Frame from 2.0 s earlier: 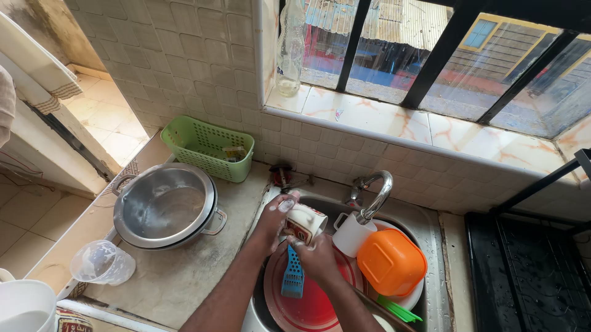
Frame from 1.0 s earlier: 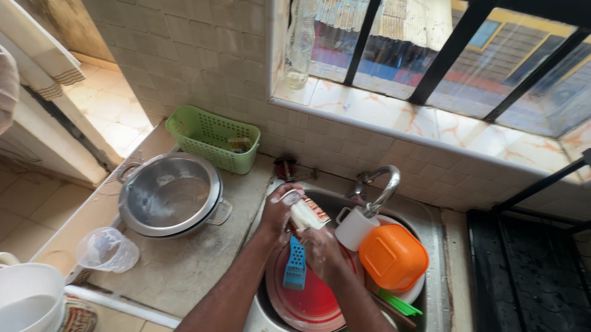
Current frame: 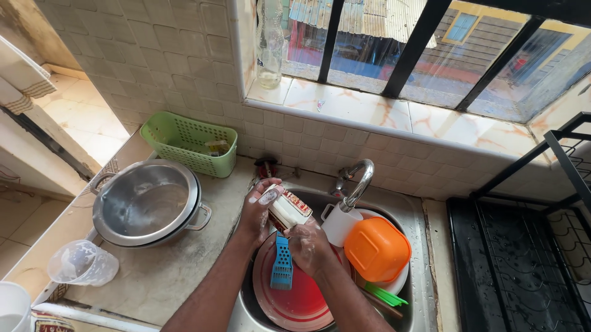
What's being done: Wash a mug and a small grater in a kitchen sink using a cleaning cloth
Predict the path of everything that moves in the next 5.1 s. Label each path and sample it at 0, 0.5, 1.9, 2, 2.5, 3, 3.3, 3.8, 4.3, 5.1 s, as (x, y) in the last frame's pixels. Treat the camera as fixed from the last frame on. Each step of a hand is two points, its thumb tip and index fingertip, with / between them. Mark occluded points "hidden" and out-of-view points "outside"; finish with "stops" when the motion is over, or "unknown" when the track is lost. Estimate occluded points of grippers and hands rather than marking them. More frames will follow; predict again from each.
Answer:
cream mug with red coffee print: (289, 208) (293, 204) (276, 217) (277, 218) (274, 206) (287, 202) (299, 206) (307, 212) (310, 213) (315, 220)
pink cleaning cloth: hidden hidden hidden hidden (311, 200) (294, 211) (300, 212) (314, 212) (322, 211) (332, 211)
left hand: (280, 190)/(279, 184) (282, 185)/(284, 183) (275, 192)/(292, 197) (278, 193)/(294, 200) (262, 191)/(282, 188) (283, 192)/(287, 193) (296, 184)/(296, 180) (317, 199)/(309, 180) (320, 203)/(314, 188) (320, 205)/(320, 193)
right hand: (285, 232)/(290, 209) (290, 228)/(287, 219) (281, 223)/(281, 205) (283, 219)/(284, 202) (322, 191)/(322, 191) (294, 205)/(309, 196) (306, 204)/(314, 182) (318, 202)/(328, 186) (320, 206)/(336, 191) (343, 197)/(328, 194)

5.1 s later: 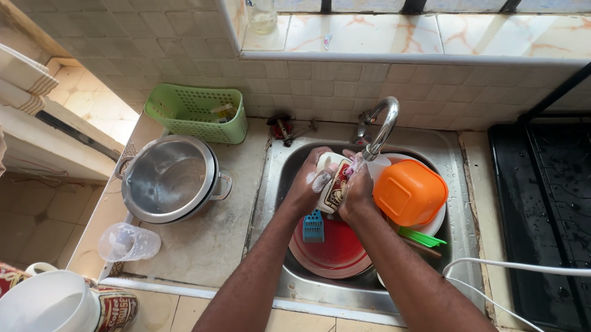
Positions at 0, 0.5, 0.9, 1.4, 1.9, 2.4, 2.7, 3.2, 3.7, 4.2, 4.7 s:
cream mug with red coffee print: (333, 182) (306, 164) (311, 169) (327, 182) (299, 170) (321, 179) (315, 176) (316, 175) (311, 172) (309, 165) (326, 181)
pink cleaning cloth: (352, 169) (311, 189) (319, 180) (349, 165) (307, 187) (333, 176) (335, 169) (329, 178) (331, 174) (318, 181) (339, 173)
left hand: (336, 166)/(335, 153) (292, 147)/(286, 147) (308, 151)/(300, 147) (311, 152)/(323, 154) (285, 155)/(280, 160) (315, 157)/(318, 152) (295, 150)/(305, 148) (297, 147)/(313, 151) (281, 160)/(288, 151) (318, 158)/(301, 141) (319, 155)/(321, 154)
right hand: (362, 153)/(345, 151) (317, 178)/(323, 154) (302, 167)/(316, 166) (358, 153)/(337, 149) (315, 174)/(314, 151) (341, 154)/(342, 139) (336, 157)/(324, 167) (341, 162)/(338, 157) (334, 160)/(316, 157) (314, 183)/(324, 172) (345, 146)/(339, 140)

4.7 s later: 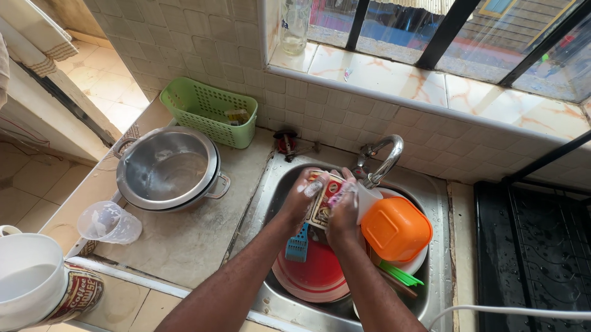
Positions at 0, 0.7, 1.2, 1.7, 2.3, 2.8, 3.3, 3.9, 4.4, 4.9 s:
cream mug with red coffee print: (326, 199) (326, 198) (323, 186) (324, 192) (329, 198) (313, 189) (317, 188) (332, 198) (325, 200) (336, 188)
pink cleaning cloth: (340, 195) (338, 197) (319, 202) (326, 202) (344, 194) (320, 200) (319, 201) (352, 193) (344, 198) (350, 193)
left hand: (325, 174)/(325, 173) (333, 179)/(329, 173) (330, 177)/(322, 166) (324, 171)/(322, 168) (335, 177)/(333, 176) (311, 168)/(316, 172) (325, 168)/(322, 164) (321, 175)/(337, 191) (318, 172)/(337, 187) (344, 192)/(331, 193)
right hand: (351, 170)/(345, 164) (349, 180)/(346, 165) (325, 198)/(331, 181) (343, 187)/(348, 160) (359, 176)/(349, 159) (329, 187)/(330, 165) (329, 182)/(331, 158) (360, 172)/(361, 180) (357, 171)/(343, 181) (359, 175)/(352, 182)

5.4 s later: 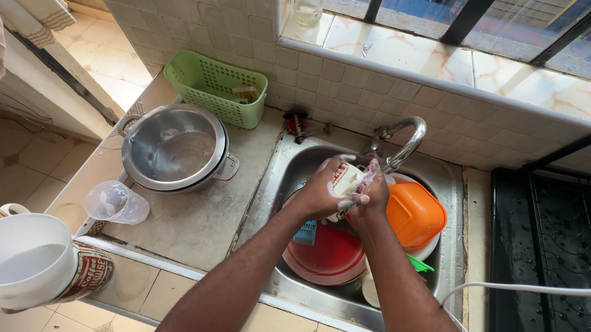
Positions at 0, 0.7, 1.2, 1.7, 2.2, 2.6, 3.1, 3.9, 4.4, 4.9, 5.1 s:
cream mug with red coffee print: (345, 185) (318, 160) (341, 185) (333, 176) (337, 173) (344, 192) (333, 178) (342, 184) (349, 191) (333, 174) (341, 183)
pink cleaning cloth: (367, 177) (330, 181) (355, 183) (344, 182) (342, 178) (366, 178) (348, 182) (348, 184) (368, 181) (334, 188) (356, 184)
left hand: (365, 200)/(354, 160) (342, 155)/(317, 146) (366, 171)/(354, 151) (316, 147)/(327, 155) (347, 158)/(338, 155) (338, 161)/(350, 162) (310, 144)/(333, 154) (341, 161)/(346, 155) (350, 158)/(355, 161) (338, 153)/(322, 151) (357, 164)/(344, 156)
right hand: (368, 156)/(355, 164) (332, 170)/(328, 160) (365, 153)/(364, 152) (352, 162)/(339, 163) (338, 173)/(339, 173) (379, 162)/(361, 154) (358, 170)/(340, 168) (356, 172)/(344, 168) (374, 159)/(359, 173) (370, 167)/(363, 170) (372, 164)/(365, 165)

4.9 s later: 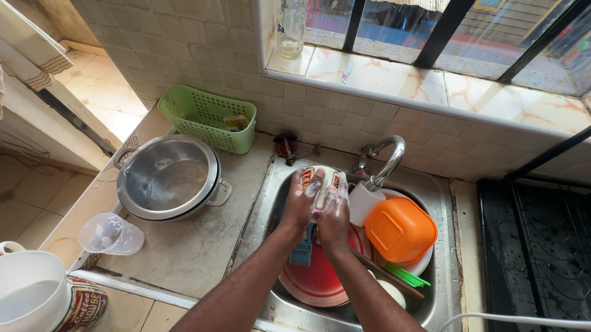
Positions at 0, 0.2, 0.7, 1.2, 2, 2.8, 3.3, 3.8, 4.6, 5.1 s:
cream mug with red coffee print: (320, 189) (328, 197) (327, 197) (304, 185) (316, 189) (313, 186) (328, 204) (336, 205) (315, 183) (327, 198)
pink cleaning cloth: (322, 203) (344, 197) (343, 193) (312, 205) (334, 197) (320, 200) (335, 199) (357, 196) (313, 202) (332, 204)
left hand: (323, 169)/(310, 168) (342, 178)/(330, 171) (335, 178)/(326, 170) (309, 170)/(289, 172) (321, 167)/(304, 162) (323, 169)/(307, 171) (330, 176)/(332, 173) (335, 184)/(337, 176) (312, 166)/(308, 165) (336, 180)/(333, 172)
right hand: (355, 180)/(349, 183) (357, 177)/(351, 179) (356, 180)/(352, 169) (317, 190)/(314, 188) (331, 183)/(347, 181) (310, 198)/(318, 202) (344, 176)/(343, 166) (352, 182)/(349, 174) (337, 185)/(345, 161) (337, 189)/(348, 170)

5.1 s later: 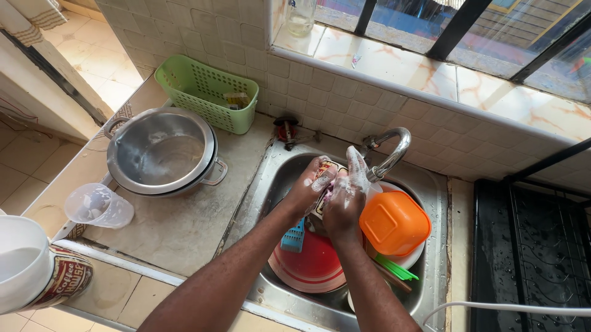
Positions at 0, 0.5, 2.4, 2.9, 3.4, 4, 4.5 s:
cream mug with red coffee print: (327, 186) (328, 186) (320, 183) (312, 182) (234, 226) (84, 301) (81, 304)
pink cleaning cloth: (331, 192) (343, 184) (332, 204) (322, 205) (284, 208) (284, 217) (288, 215)
left hand: (338, 168)/(335, 160) (314, 157)/(330, 154) (308, 187)/(294, 167) (281, 171)/(278, 190) (200, 268)/(211, 238) outside outside
right hand: (338, 177)/(351, 159) (350, 169)/(343, 151) (314, 183)/(315, 157) (329, 175)/(311, 155) (286, 182)/(278, 193) (280, 188)/(268, 205) (278, 186)/(270, 206)

